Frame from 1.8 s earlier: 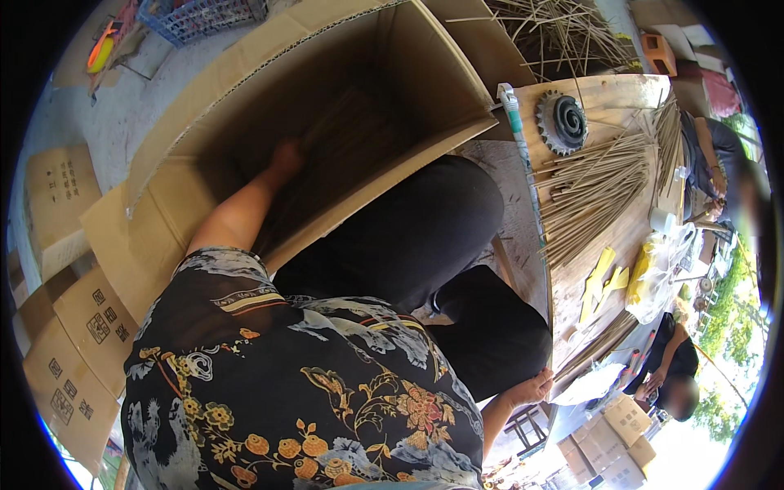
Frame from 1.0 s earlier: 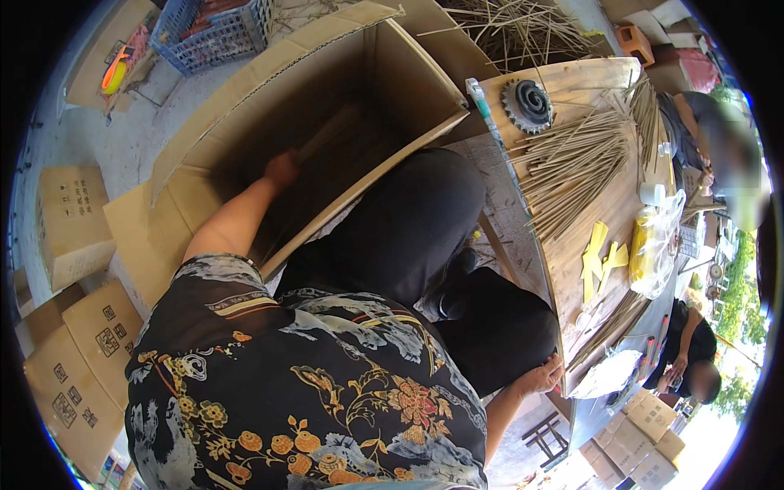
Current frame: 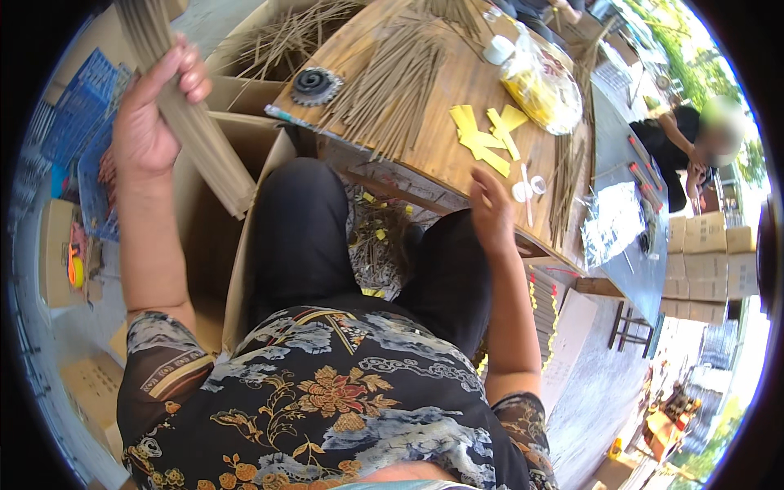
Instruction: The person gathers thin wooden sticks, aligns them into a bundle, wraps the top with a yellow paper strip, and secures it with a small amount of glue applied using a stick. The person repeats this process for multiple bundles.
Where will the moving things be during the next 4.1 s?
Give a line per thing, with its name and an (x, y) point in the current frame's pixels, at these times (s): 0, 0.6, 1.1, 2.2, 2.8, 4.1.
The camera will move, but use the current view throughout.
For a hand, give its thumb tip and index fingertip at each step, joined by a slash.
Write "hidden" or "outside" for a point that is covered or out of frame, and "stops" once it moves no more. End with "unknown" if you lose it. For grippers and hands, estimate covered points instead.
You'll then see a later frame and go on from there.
large bundle of thin wooden sticks: (184, 110) (426, 50) (469, 65) (474, 49) outside (352, 143)
left hand: (176, 61)/(187, 44) (446, 29)/(441, 22) (509, 99)/(505, 68) outside unknown
right hand: (474, 185)/(477, 171) (486, 125)/(487, 114) (449, 123)/(468, 102) (457, 142)/(444, 124) (450, 130)/(441, 134) (376, 231)/(380, 217)

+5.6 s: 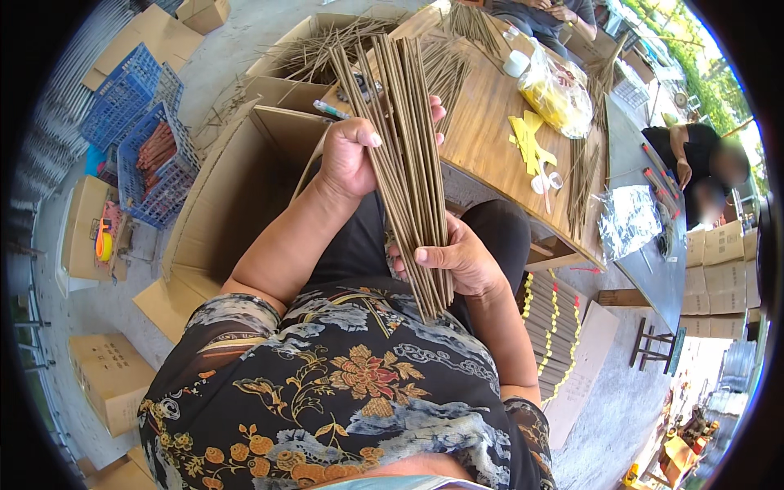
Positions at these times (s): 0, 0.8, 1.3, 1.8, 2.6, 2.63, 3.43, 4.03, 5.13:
large bundle of thin wooden sticks: (404, 178) (411, 176) (421, 170) (424, 167) (420, 177) (420, 178) (422, 187) (419, 192) (415, 180)
left hand: (374, 137)/(430, 95) (381, 143)/(414, 127) (407, 131)/(417, 116) (403, 133)/(412, 119) (419, 138)/(438, 143) (420, 140)/(439, 144) (408, 139)/(433, 137) (418, 139)/(442, 135) (411, 156)/(444, 136)
right hand: (418, 252)/(405, 224) (425, 241)/(411, 214) (435, 230)/(421, 209) (442, 228)/(426, 210) (442, 225)/(414, 218) (441, 226)/(413, 218) (452, 224)/(423, 215) (438, 248)/(415, 230) (417, 251)/(404, 229)

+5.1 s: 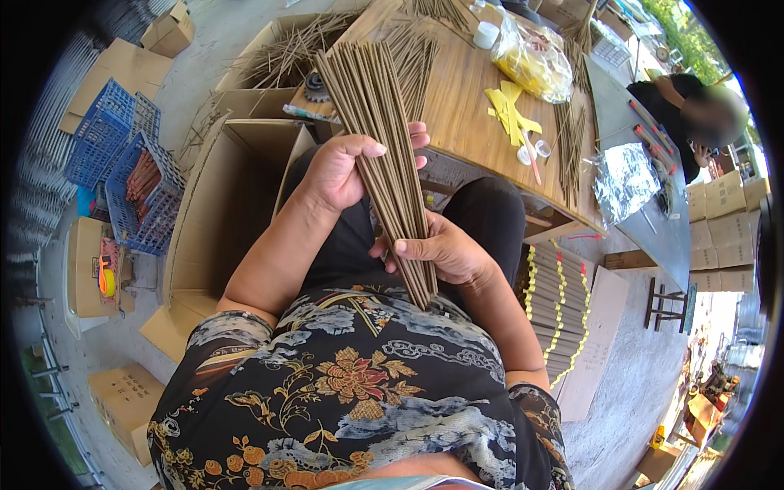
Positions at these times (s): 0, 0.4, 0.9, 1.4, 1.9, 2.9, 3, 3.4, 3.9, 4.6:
large bundle of thin wooden sticks: (387, 171) (399, 156) (404, 153) (454, 35) (481, 59) (429, 106) (428, 100) (398, 88) (394, 90) (397, 98)
left hand: (378, 148)/(412, 122) (399, 113)/(412, 103) (410, 93)/(418, 100) (498, 65)/(487, 52) (507, 75)/(499, 72) (442, 69)/(439, 75) (439, 72)/(436, 77) (401, 56)/(401, 62) (392, 58)/(399, 65) (390, 61)/(404, 67)
right hand: (399, 245)/(385, 224) (406, 235)/(392, 211) (405, 230)/(407, 227) (425, 141)/(434, 130) (443, 101)/(446, 87) (419, 146)/(422, 149) (418, 141)/(423, 143) (405, 134)/(416, 137) (404, 108)/(408, 118) (423, 99)/(427, 110)

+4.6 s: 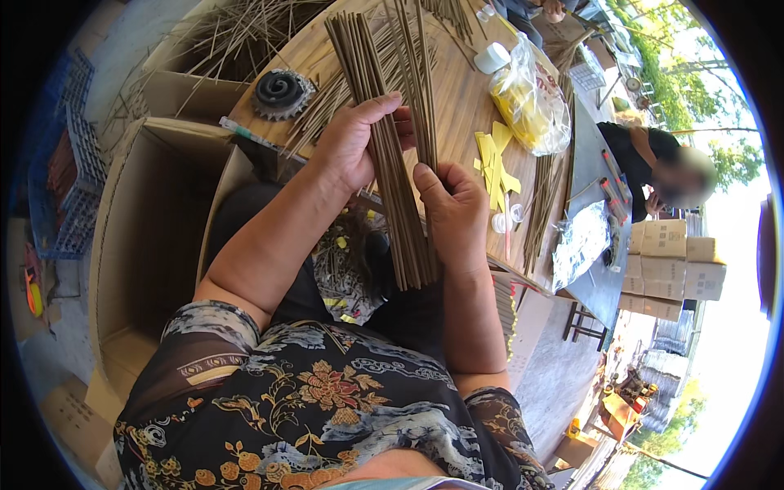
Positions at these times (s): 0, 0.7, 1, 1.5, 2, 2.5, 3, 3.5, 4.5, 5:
large bundle of thin wooden sticks: (386, 149) (355, 137) (357, 136) (365, 136) (506, 106) (475, 90) (438, 121) (434, 136) (411, 133) (425, 147)
small bunch of thin wooden sticks: (423, 116) (405, 96) (401, 88) hidden hidden hidden hidden hidden hidden hidden
left hand: (391, 92)/(407, 105) (362, 66)/(354, 81) (360, 65)/(355, 77) (379, 74)/(380, 85) (546, 119)/(529, 112) (504, 133)/(495, 129) (477, 87)/(462, 99) (471, 86)/(455, 102) (444, 70)/(436, 87) (436, 56)/(432, 81)
right hand: (424, 167)/(421, 178) (399, 118)/(411, 121) (395, 117)/(404, 121) (418, 118)/(416, 112) (469, 165)/(480, 134) (424, 143)/(446, 131) (402, 179)/(411, 186) (400, 177)/(406, 186) (388, 172)/(395, 183) (409, 190)/(410, 206)

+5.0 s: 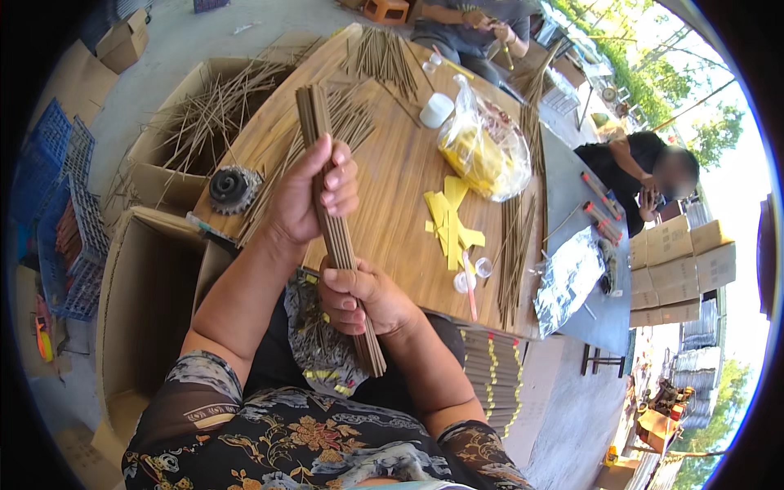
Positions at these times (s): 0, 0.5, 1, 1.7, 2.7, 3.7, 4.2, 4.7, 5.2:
left hand: (330, 137)/(332, 164) (344, 150)/(348, 175) (360, 152)/(359, 171) (347, 147)/(343, 168) (357, 158)/(349, 177) (354, 152)/(342, 175) (348, 148)/(334, 176) (355, 156)/(342, 176) (352, 155)/(346, 171)
right hand: (329, 274)/(335, 289) (323, 262)/(338, 284) (325, 255)/(335, 268) (323, 262)/(330, 275) (323, 265)/(337, 274) (318, 260)/(328, 271) (316, 264)/(329, 275) (318, 261)/(332, 269) (314, 265)/(330, 275)

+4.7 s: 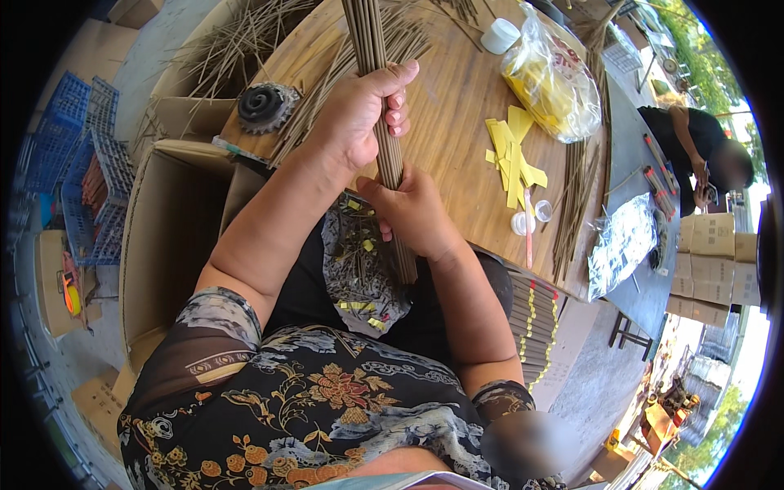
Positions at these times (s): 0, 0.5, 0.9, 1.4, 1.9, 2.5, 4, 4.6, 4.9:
large bundle of thin wooden sticks: (386, 135) (383, 141) (384, 133) (379, 139) (374, 150) (351, 163) (300, 144) (302, 146) (309, 155)
few thin wooden sticks: hidden hidden hidden hidden hidden hidden (356, 248) (411, 131) (357, 127)
left hand: (412, 62)/(396, 84) (408, 63)/(401, 79) (411, 61)/(400, 80) (402, 56)/(391, 74) (384, 63)/(379, 95) (361, 92)/(356, 128) (261, 54)/(269, 86) (274, 55)/(277, 89) (295, 61)/(297, 101)
right hand: (363, 182)/(378, 191) (357, 186)/(376, 199) (360, 183)/(377, 198) (361, 185)/(377, 199) (356, 199)/(369, 217) (341, 213)/(352, 223) (398, 279)/(411, 280) (421, 146)/(424, 162) (361, 142)/(366, 160)

